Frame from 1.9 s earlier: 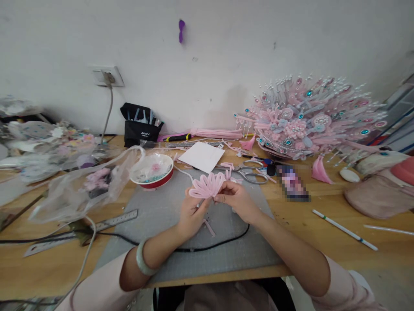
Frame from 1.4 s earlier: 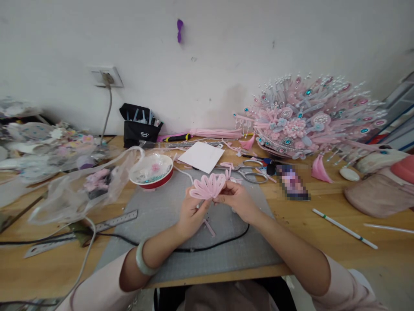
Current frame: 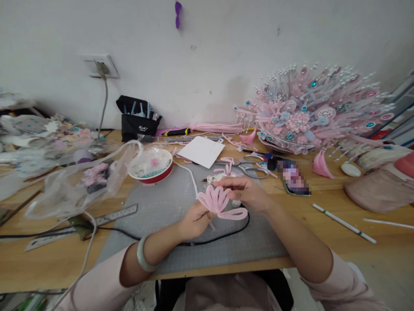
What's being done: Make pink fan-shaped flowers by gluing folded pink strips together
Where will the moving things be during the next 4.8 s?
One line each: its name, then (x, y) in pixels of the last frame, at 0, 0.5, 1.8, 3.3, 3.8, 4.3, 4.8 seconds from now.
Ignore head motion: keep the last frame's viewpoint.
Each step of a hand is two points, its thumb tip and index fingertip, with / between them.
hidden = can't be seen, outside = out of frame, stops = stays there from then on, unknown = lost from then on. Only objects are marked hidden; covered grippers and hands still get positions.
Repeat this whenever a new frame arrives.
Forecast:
pink fan-shaped flower: (217, 201) (217, 201) (216, 198) (204, 177) (210, 177) (190, 169) (193, 172)
white hot glue gun: (217, 178) (217, 178) (217, 178) hidden hidden (225, 181) (232, 171)
left hand: (216, 212)/(222, 216) (217, 212)/(218, 216) (218, 208)/(220, 214) (207, 186)/(213, 180) (212, 187)/(217, 183) (198, 176)/(202, 171) (200, 181)/(205, 176)
right hand: (228, 196)/(215, 185) (226, 194)/(215, 187) (221, 189)/(218, 188) (215, 191)/(212, 186) (217, 183)/(218, 185) (224, 194)/(234, 198) (231, 186)/(231, 186)

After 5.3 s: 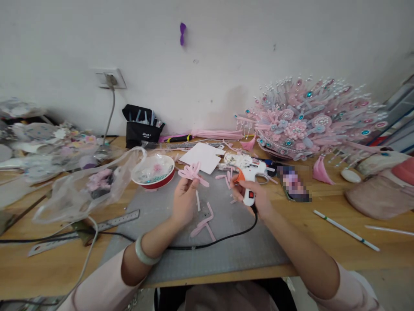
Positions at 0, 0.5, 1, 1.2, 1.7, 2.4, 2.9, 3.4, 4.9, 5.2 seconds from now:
white hot glue gun: (247, 171) (234, 184) (233, 185) (233, 185) (233, 185) (235, 183) (236, 181) (237, 180) (233, 182) (232, 182)
left hand: (198, 179)/(199, 176) (200, 179)/(201, 172) (200, 179)/(201, 172) (200, 179)/(201, 172) (200, 179)/(202, 174) (201, 180)/(201, 171) (201, 180)/(201, 172) (201, 181)/(202, 176) (190, 177)/(191, 176) (193, 179)/(195, 178)
right hand: (241, 183)/(233, 181) (230, 201)/(228, 200) (230, 202)/(231, 203) (229, 202)/(231, 202) (230, 201)/(233, 203) (231, 200)/(234, 201) (231, 198)/(235, 200) (232, 196)/(237, 201) (229, 187)/(231, 194) (230, 188)/(240, 197)

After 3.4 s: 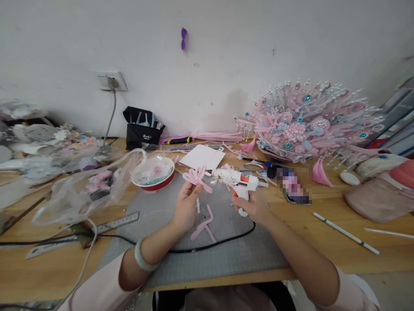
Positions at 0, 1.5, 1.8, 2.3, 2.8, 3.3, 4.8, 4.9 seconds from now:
pink fan-shaped flower: (197, 177) (185, 177) (189, 177) (190, 178) (190, 179) (201, 188) (211, 191) (211, 192)
folded pink strip: (210, 219) (210, 219) (210, 219) (205, 222) (219, 184) (228, 180) (223, 188) (222, 189)
left hand: (201, 183)/(202, 178) (190, 179)/(191, 178) (193, 181)/(195, 180) (196, 183)/(196, 179) (197, 184)/(196, 180) (208, 196)/(208, 190) (212, 202)/(214, 199) (212, 202)/(214, 199)
right hand: (232, 198)/(237, 202) (228, 189)/(231, 196) (230, 190)/(240, 199) (209, 225)/(208, 224) (222, 191)/(221, 197) (224, 192)/(224, 192) (220, 199)/(221, 202) (220, 199)/(221, 202)

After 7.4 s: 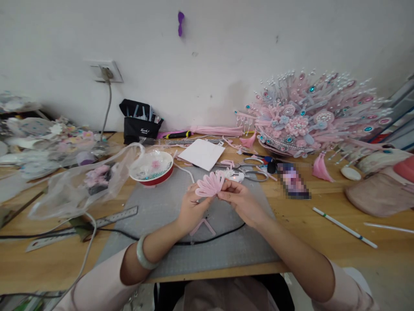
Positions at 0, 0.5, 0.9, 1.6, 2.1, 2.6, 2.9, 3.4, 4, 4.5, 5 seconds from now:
right hand: (219, 194)/(222, 192) (227, 182)/(227, 189) (226, 184)/(225, 190) (226, 186)/(225, 190) (227, 185)/(226, 189) (228, 183)/(227, 187) (219, 191)/(220, 189) stops

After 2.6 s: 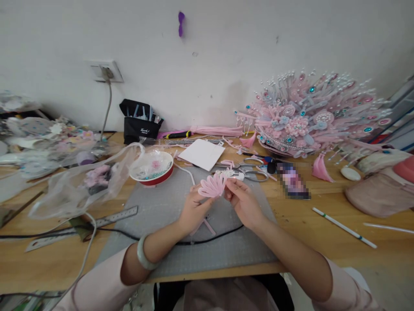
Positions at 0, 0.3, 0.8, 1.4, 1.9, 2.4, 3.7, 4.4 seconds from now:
left hand: (217, 196)/(222, 194) (214, 192)/(218, 193) (214, 191)/(215, 200) (215, 192)/(215, 194) (216, 194)/(217, 191) (216, 194)/(217, 191) (213, 189)/(214, 191) (213, 188)/(213, 192)
right hand: (228, 183)/(227, 187) (219, 191)/(221, 189) (220, 190)/(219, 190) (219, 192)/(219, 193) (220, 191)/(219, 193) (220, 192)/(219, 194) (218, 195)/(213, 191) (216, 197)/(214, 194)

